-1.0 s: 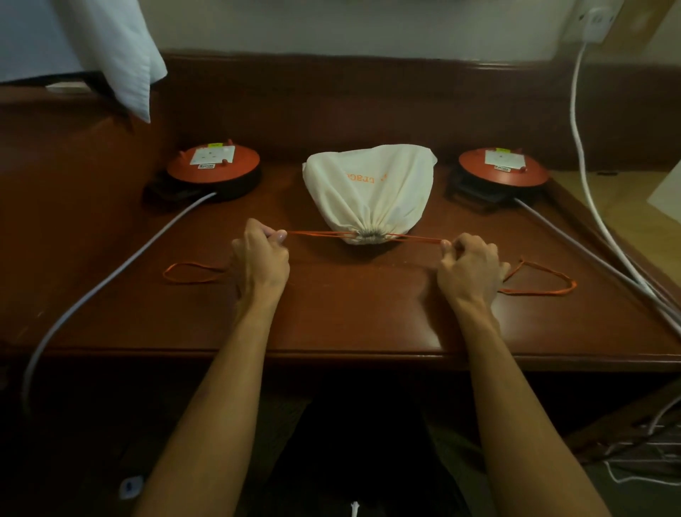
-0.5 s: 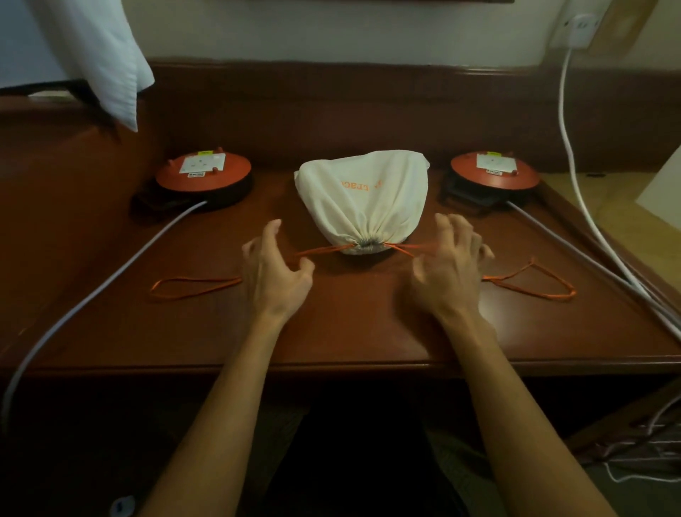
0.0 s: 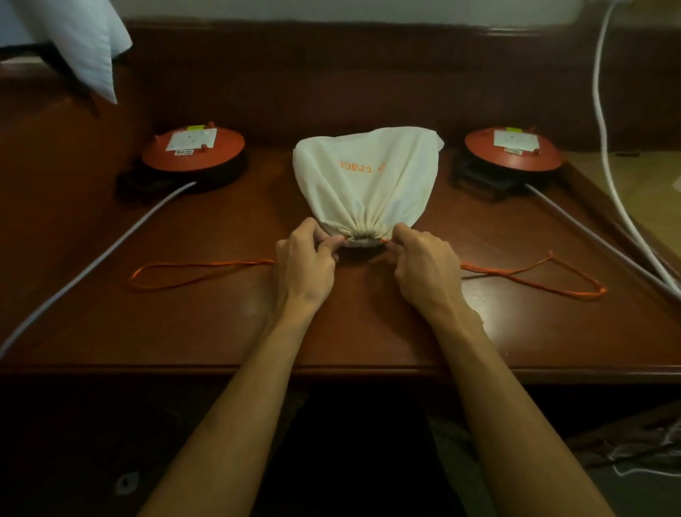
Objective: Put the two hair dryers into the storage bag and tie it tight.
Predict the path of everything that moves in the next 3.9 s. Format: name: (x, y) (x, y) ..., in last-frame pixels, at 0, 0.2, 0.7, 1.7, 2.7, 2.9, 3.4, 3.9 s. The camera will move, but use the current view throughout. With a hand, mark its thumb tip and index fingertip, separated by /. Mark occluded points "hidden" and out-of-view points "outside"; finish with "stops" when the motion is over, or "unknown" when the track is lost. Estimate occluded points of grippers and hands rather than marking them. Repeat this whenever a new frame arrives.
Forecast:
cream cloth bag with orange drawstrings: (367, 182) (368, 184) (371, 191) (373, 193) (375, 188) (373, 181) (358, 166) (360, 164)
left hand: (340, 232)/(327, 246) (331, 231)/(320, 246) (316, 258)/(304, 279) (355, 74)/(350, 74) (361, 129)/(345, 115) (368, 143)/(344, 127) (346, 169)/(331, 135) (302, 134)/(281, 119)
right hand: (398, 242)/(404, 251) (405, 247)/(402, 251) (425, 274)/(431, 287) (393, 55)/(387, 59) (393, 125)/(400, 114) (405, 168)/(409, 149) (376, 160)/(383, 147) (393, 143)/(403, 137)

